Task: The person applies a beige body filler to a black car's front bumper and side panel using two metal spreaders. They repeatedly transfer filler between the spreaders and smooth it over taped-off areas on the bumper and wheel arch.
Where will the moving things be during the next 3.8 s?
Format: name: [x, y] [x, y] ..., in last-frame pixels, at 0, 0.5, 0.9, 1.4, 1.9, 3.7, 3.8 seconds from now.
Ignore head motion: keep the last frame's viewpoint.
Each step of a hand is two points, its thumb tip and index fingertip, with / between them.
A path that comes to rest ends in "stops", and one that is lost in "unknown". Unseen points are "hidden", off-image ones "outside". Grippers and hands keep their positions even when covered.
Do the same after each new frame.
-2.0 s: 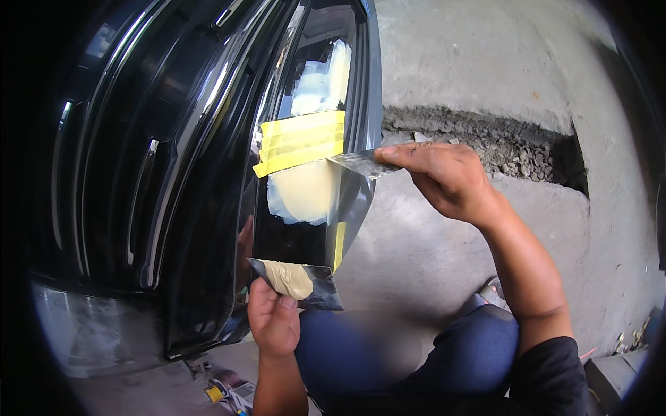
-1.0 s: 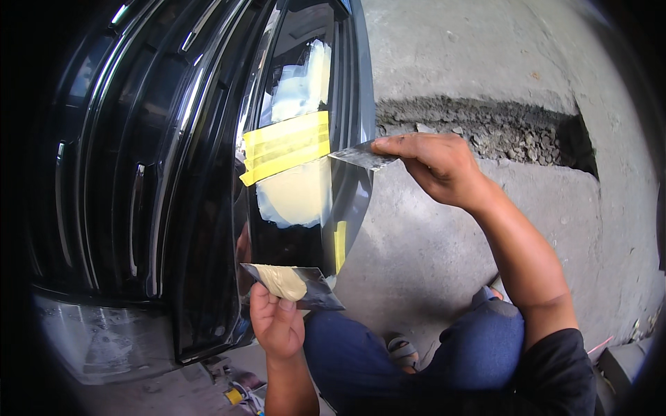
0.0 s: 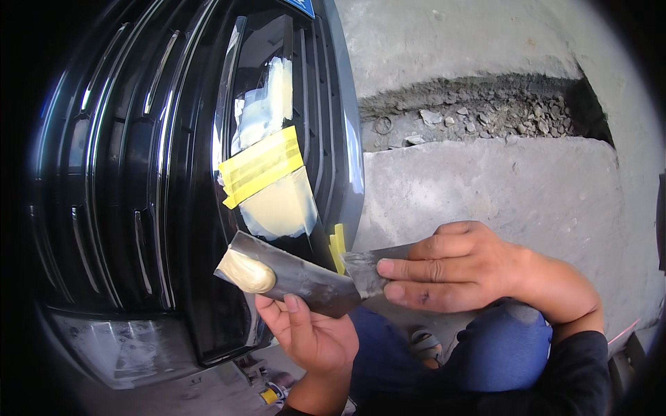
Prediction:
wide metal spreader with beige filler: [288, 276] [261, 311] [259, 316] [261, 312] [261, 303] outside outside
narrow metal spreader: [383, 268] [349, 175] [341, 213] [349, 215] [362, 240] hidden hidden
left hand: [286, 301]/[265, 267] [257, 328]/[229, 302] [254, 333]/[228, 306] [261, 332]/[234, 302] [256, 322]/[234, 291] outside outside
right hand: [422, 266]/[393, 265] [369, 190]/[351, 151] [373, 222]/[342, 197] [383, 233]/[353, 207] [385, 267]/[355, 221] unknown

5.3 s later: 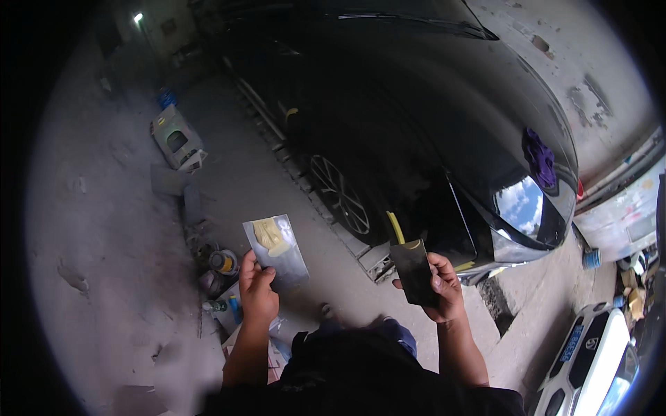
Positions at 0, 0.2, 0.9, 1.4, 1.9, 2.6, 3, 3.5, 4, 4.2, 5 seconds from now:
wide metal spreader with beige filler: [276, 252] [241, 242] [186, 153] [199, 110] [227, 95] [242, 112] [257, 115] [265, 100] stops
narrow metal spreader: [414, 274] [366, 241] [277, 138] [249, 129] [256, 127] [240, 150] [263, 127] [282, 121] stops
left hand: [271, 271]/[261, 245] [236, 259]/[227, 237] [182, 169]/[180, 155] [192, 116]/[196, 107] [220, 97]/[227, 91] [236, 110]/[243, 108] [251, 116]/[258, 110] [259, 104]/[266, 95] stops
right hand: [435, 280]/[429, 256] [384, 242]/[376, 223] [283, 137]/[279, 130] [253, 126]/[256, 123] [257, 126]/[265, 125] [236, 149]/[248, 152] [256, 135]/[259, 125] [278, 129]/[275, 122] stops

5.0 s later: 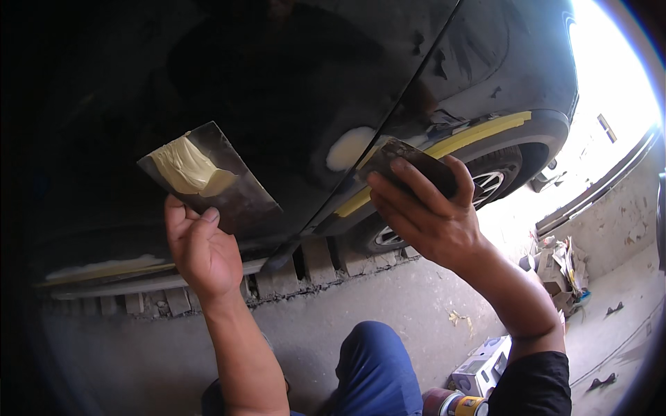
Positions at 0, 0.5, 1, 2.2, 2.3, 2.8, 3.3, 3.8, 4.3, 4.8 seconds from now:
wide metal spreader with beige filler: [209, 178] [209, 177] hidden [209, 178] [209, 178] [209, 179] [215, 177] [352, 211] [313, 182] [238, 180]
narrow metal spreader: [406, 173] [421, 181] [403, 169] [423, 181] [422, 181] [413, 156] [435, 163] [437, 204] [409, 216] [424, 152]
right hand: [397, 206]/[384, 204] [408, 214]/[395, 210] [394, 205]/[382, 202] [411, 213]/[401, 209] [409, 214]/[401, 208] [402, 199]/[392, 194] [423, 197]/[411, 187] [435, 257]/[420, 239] [410, 258]/[397, 244] [414, 197]/[399, 187]

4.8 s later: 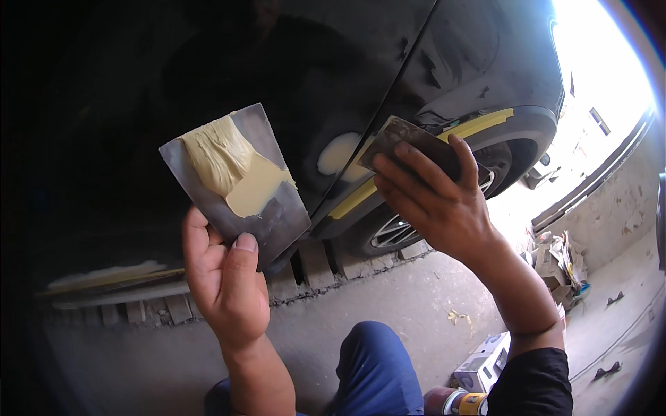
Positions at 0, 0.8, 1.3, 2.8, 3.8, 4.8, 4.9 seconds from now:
wide metal spreader with beige filler: [237, 185] [243, 185] [250, 184] [296, 204] [221, 193] [249, 202] [249, 202]
narrow metal spreader: [410, 154] [416, 156] [420, 170] [380, 237] [393, 177] [398, 173] [399, 171]
left hand: [246, 243]/[220, 185] [249, 241]/[222, 181] [253, 237]/[231, 181] [280, 256]/[271, 191] [209, 246]/[200, 187] [241, 255]/[227, 194] [240, 252]/[227, 194]
right hand: [402, 196]/[387, 188] [408, 196]/[395, 185] [413, 210]/[396, 198] [390, 279]/[378, 263] [390, 208]/[373, 200] [393, 206]/[379, 199] [394, 203]/[379, 197]

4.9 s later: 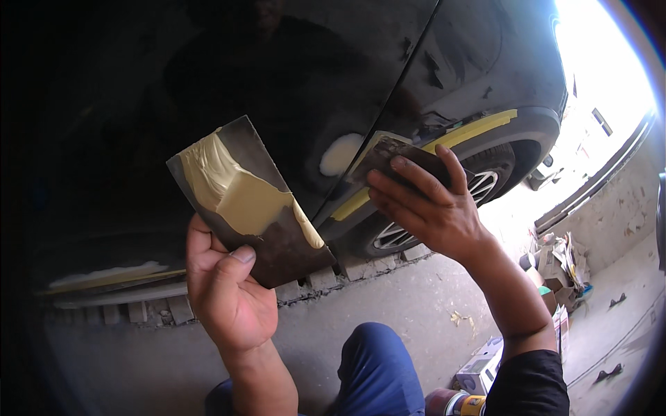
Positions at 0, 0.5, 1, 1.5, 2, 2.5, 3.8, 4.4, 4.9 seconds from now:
wide metal spreader with beige filler: [248, 204] [234, 199] [255, 200] [282, 210] [245, 203] [243, 198] [334, 217] [283, 273] [186, 352]
narrow metal spreader: [402, 172] [397, 165] [429, 174] [382, 243] [411, 160] [418, 157] [404, 252] [421, 253] [384, 205]
left hand: [238, 256]/[226, 196] [227, 249]/[218, 194] [241, 248]/[233, 194] [267, 263]/[262, 197] [231, 254]/[221, 192] [234, 247]/[225, 189] [338, 269]/[314, 216] [267, 309]/[270, 263] [163, 369]/[182, 333]
right hand: [396, 205]/[381, 199] [395, 200]/[378, 192] [419, 205]/[403, 193] [395, 293]/[377, 272] [408, 200]/[388, 188] [418, 193]/[400, 181] [403, 296]/[397, 276] [437, 274]/[416, 248] [394, 226]/[377, 209]

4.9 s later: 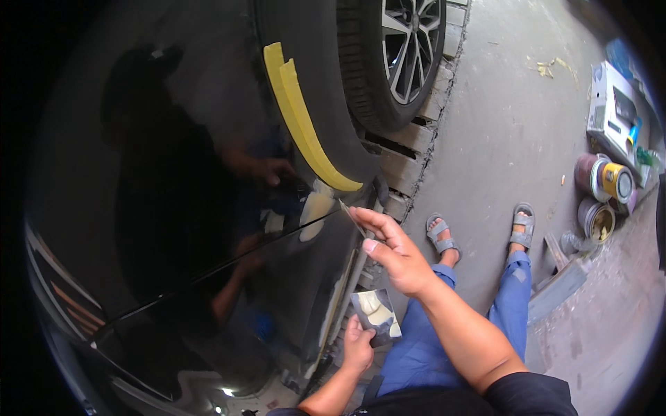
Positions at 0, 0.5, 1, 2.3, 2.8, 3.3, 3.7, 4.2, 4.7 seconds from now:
wide metal spreader with beige filler: [376, 315] [363, 320] [362, 323] [361, 329] [359, 340] [366, 307] [359, 345] hidden hidden
narrow metal spreader: [355, 220] [332, 212] [335, 213] [331, 212] [326, 204] [323, 211] [327, 215] [329, 215] hidden
left hand: [373, 331]/[368, 310] [357, 332]/[355, 314] stops
right hand: [367, 245]/[357, 211] [338, 241]/[339, 206] [336, 240]/[338, 204] [333, 239]/[335, 206] [322, 235]/[331, 199] [316, 244]/[324, 207] [325, 241]/[331, 206] [324, 244]/[331, 208] unknown

